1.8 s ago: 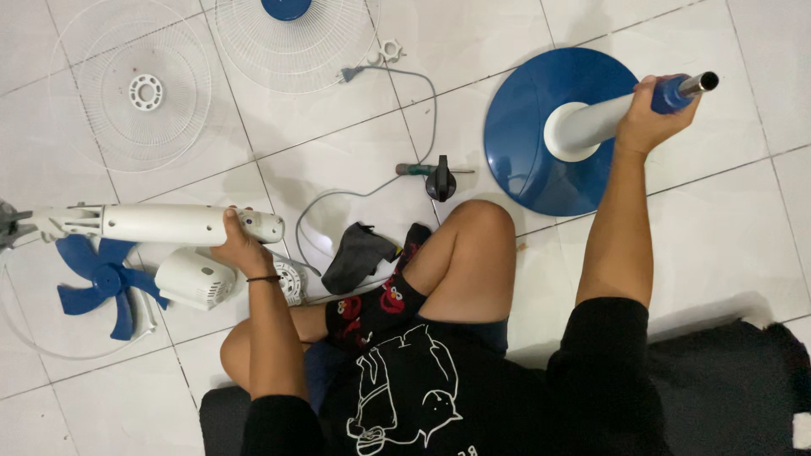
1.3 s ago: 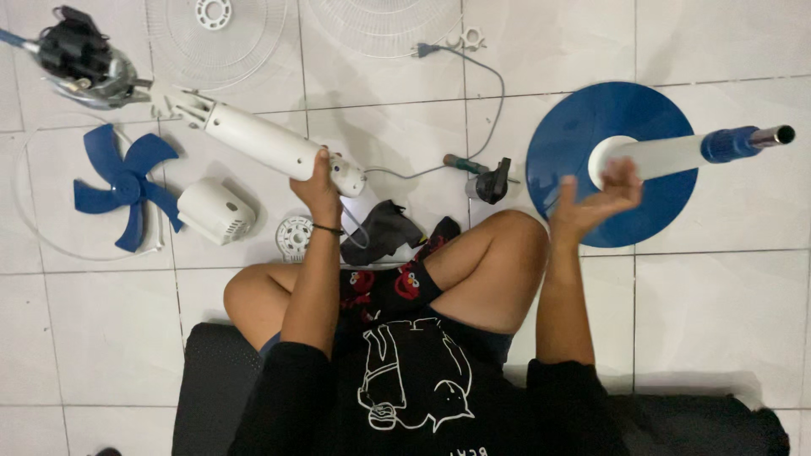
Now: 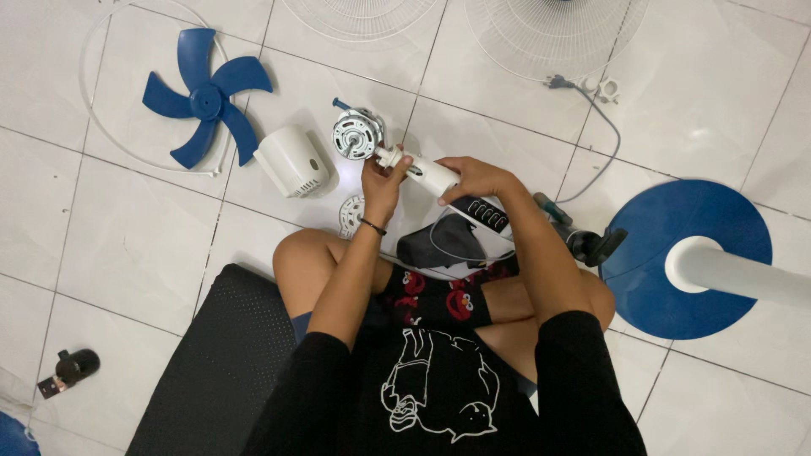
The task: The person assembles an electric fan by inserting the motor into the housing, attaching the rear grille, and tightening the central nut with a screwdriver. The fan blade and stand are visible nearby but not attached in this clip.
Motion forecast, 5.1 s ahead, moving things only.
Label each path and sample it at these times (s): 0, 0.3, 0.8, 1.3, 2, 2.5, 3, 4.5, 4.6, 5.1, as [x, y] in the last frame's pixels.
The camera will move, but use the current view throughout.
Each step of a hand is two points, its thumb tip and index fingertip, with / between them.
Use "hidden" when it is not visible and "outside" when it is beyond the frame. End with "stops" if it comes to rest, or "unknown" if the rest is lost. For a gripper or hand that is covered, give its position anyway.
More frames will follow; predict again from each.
fan motor with white control column: [431, 176] [423, 171] [427, 172] [430, 174] [434, 164] stops
white motor housing: [293, 161] [293, 161] [293, 161] [293, 161] [293, 161] [293, 161] [293, 161] [284, 174] [281, 168] [276, 157]
left hand: [406, 159]/[386, 143] [406, 155]/[386, 150] [411, 160]/[390, 156] [413, 169]/[392, 161] [311, 201]/[293, 187] [291, 190]/[275, 181] [314, 200]/[304, 192] [321, 197]/[276, 177] [317, 193]/[275, 175] [305, 184]/[293, 149]
right hand: [443, 204]/[433, 170] [439, 195]/[437, 161] [444, 191]/[439, 163] [448, 192]/[442, 165] [451, 186]/[446, 154] [456, 185]/[450, 150] [454, 190]/[450, 151] [404, 166]/[416, 138] stops

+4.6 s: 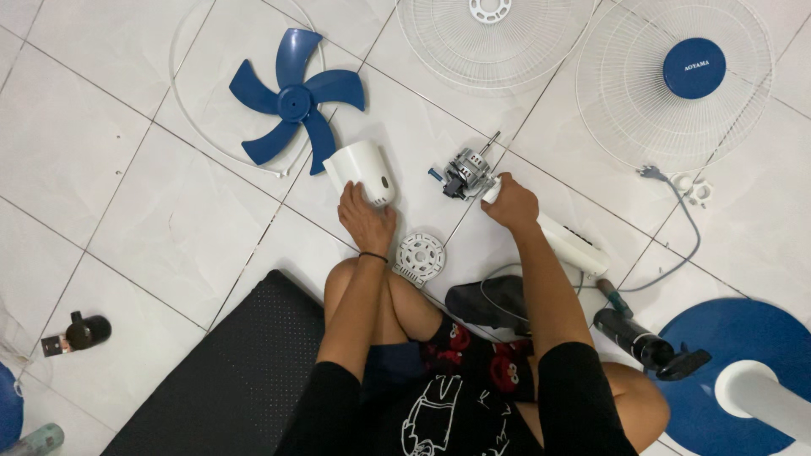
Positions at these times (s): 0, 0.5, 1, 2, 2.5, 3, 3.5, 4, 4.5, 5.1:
fan motor with white control column: [513, 209] [512, 208] [511, 209] [501, 188] [489, 254] [465, 273] [457, 265] [453, 263] [461, 268] [465, 257]
white motor housing: [361, 175] [356, 162] [362, 207] [347, 216] [331, 231] [345, 231] [355, 231] [362, 246] [394, 280] [411, 248]
left hand: [390, 208]/[358, 182] [378, 195]/[380, 160] [367, 227]/[341, 188] [326, 243]/[311, 195] [286, 243]/[316, 186] [312, 254]/[326, 191] [340, 271]/[310, 196] [355, 291]/[311, 208] [386, 314]/[341, 249] [399, 294]/[364, 207]
right hand: [483, 204]/[501, 179] [482, 203]/[500, 179] [480, 203]/[498, 179] [482, 200]/[509, 165] [459, 261]/[489, 214] [431, 283]/[464, 230] [423, 275]/[454, 230] [433, 277]/[453, 240] [444, 283]/[447, 258] [434, 263]/[440, 238]

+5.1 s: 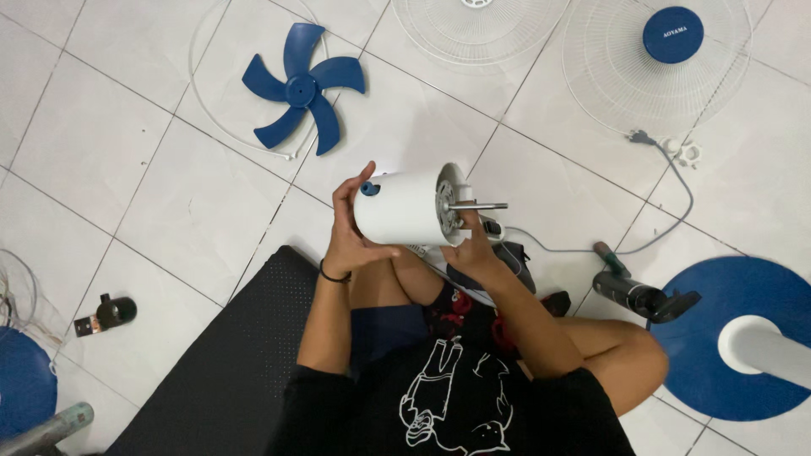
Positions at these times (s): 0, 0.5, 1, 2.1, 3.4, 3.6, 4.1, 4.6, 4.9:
fan motor with white control column: [463, 222] [443, 206] [447, 200] [451, 194] [424, 184] stops
white motor housing: [405, 208] [385, 191] [391, 195] [397, 188] [386, 121] [391, 127] [391, 109] [388, 107] [380, 112]
left hand: [398, 255]/[360, 174] [344, 196]/[372, 169] [369, 215]/[369, 183] [386, 206]/[364, 176] [367, 162]/[389, 135] [382, 165]/[395, 148] [375, 151]/[397, 128] [369, 145]/[403, 131] [365, 158]/[392, 133]
right hand: [436, 236]/[440, 209] [423, 225]/[418, 194] [430, 208]/[413, 189] [459, 221]/[476, 198] [413, 211]/[439, 176] [413, 213]/[441, 176] [418, 215]/[445, 174] [419, 217]/[441, 174] [418, 216]/[438, 172]

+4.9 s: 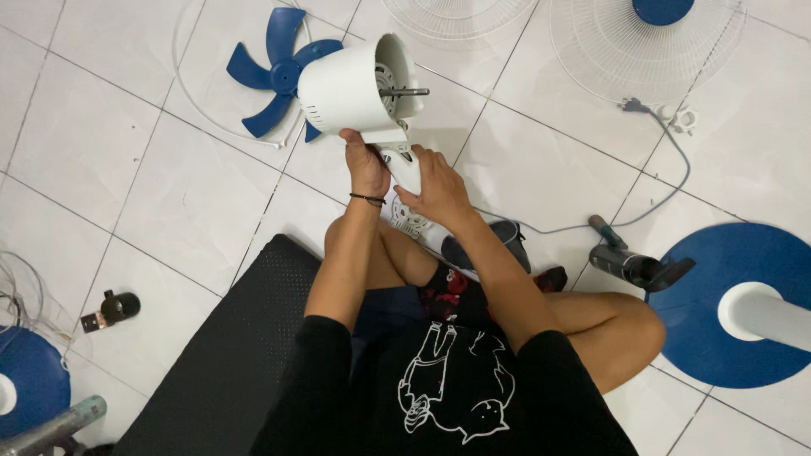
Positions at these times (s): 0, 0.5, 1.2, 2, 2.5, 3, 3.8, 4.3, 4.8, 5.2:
fan motor with white control column: [400, 162] [396, 164] [389, 159] [418, 204] [425, 211] [426, 216] [428, 218] [431, 227] [434, 237] hidden
white motor housing: [355, 87] [341, 100] [328, 97] [377, 144] [395, 164] [397, 157] [399, 159] [408, 167] [421, 185] [420, 187]
round white slotted motor cover plate: [407, 213] [413, 217] [432, 244] [494, 201] [489, 188] [480, 183] [494, 195] [493, 193] [484, 200] [485, 213]
left hand: [341, 134]/[370, 110] [342, 150]/[350, 120] [326, 151]/[342, 111] [350, 170]/[381, 143] [370, 191]/[388, 168] [377, 192]/[389, 166] [384, 196]/[393, 170] [392, 203]/[403, 174] [401, 220]/[412, 183] unknown
right hand: [397, 190]/[414, 144] [425, 226]/[428, 217] [440, 253]/[450, 247] [535, 225]/[503, 189] [471, 227]/[512, 170] [450, 210]/[501, 173] [487, 236]/[517, 178] [467, 227]/[512, 178] [461, 241]/[508, 176] [453, 252]/[501, 189]

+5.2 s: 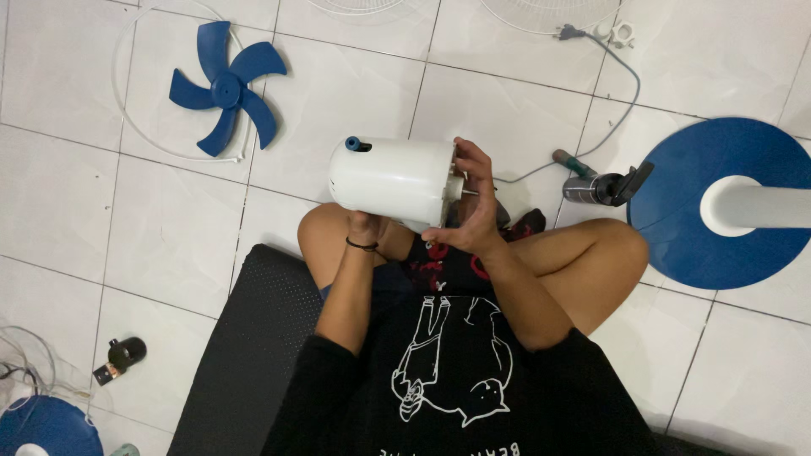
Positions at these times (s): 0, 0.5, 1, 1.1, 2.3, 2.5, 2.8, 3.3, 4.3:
fan motor with white control column: hidden hidden hidden hidden [410, 202] [407, 196] [411, 185] [409, 180] [410, 178]
white motor housing: [382, 173] [378, 179] [364, 172] [362, 172] [356, 157] [354, 151] [364, 139] stops
round white slotted motor cover plate: [451, 185] [437, 189] [408, 193] [405, 196] [371, 182] [363, 167] [372, 151] stops
right hand: [422, 236]/[455, 159] [403, 235]/[448, 156] [377, 226]/[421, 170] [372, 223]/[417, 173] [396, 175]/[377, 129] [382, 173]/[371, 121] [386, 153]/[381, 114] [384, 156]/[389, 112] [374, 117]/[363, 100]

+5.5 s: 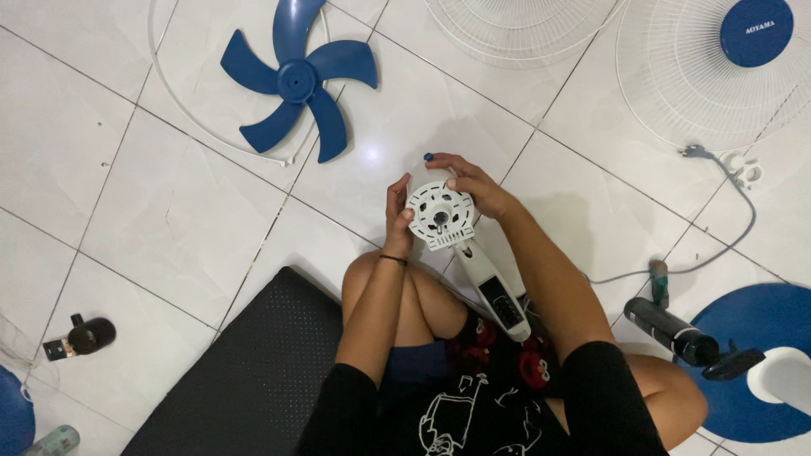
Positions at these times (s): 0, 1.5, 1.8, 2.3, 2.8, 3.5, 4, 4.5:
fan motor with white control column: [470, 256] [476, 261] [478, 257] [470, 260] [467, 259] [465, 256] [462, 261] [463, 241]
round white slotted motor cover plate: [440, 214] [441, 214] [443, 207] [438, 208] [429, 207] [425, 206] [421, 209] [437, 197]
left hand: [412, 213]/[409, 178] [411, 214]/[412, 176] [450, 237]/[413, 176] [443, 230]/[411, 177] [433, 231]/[412, 186] [425, 230]/[419, 200] [419, 234]/[416, 202] [438, 222]/[414, 180]
right hand: [447, 183]/[430, 166] [463, 228]/[460, 169] [469, 221]/[464, 163] [459, 240]/[469, 171] [456, 237]/[467, 183] [471, 234]/[474, 184] [463, 240]/[473, 188] [442, 239]/[480, 204]

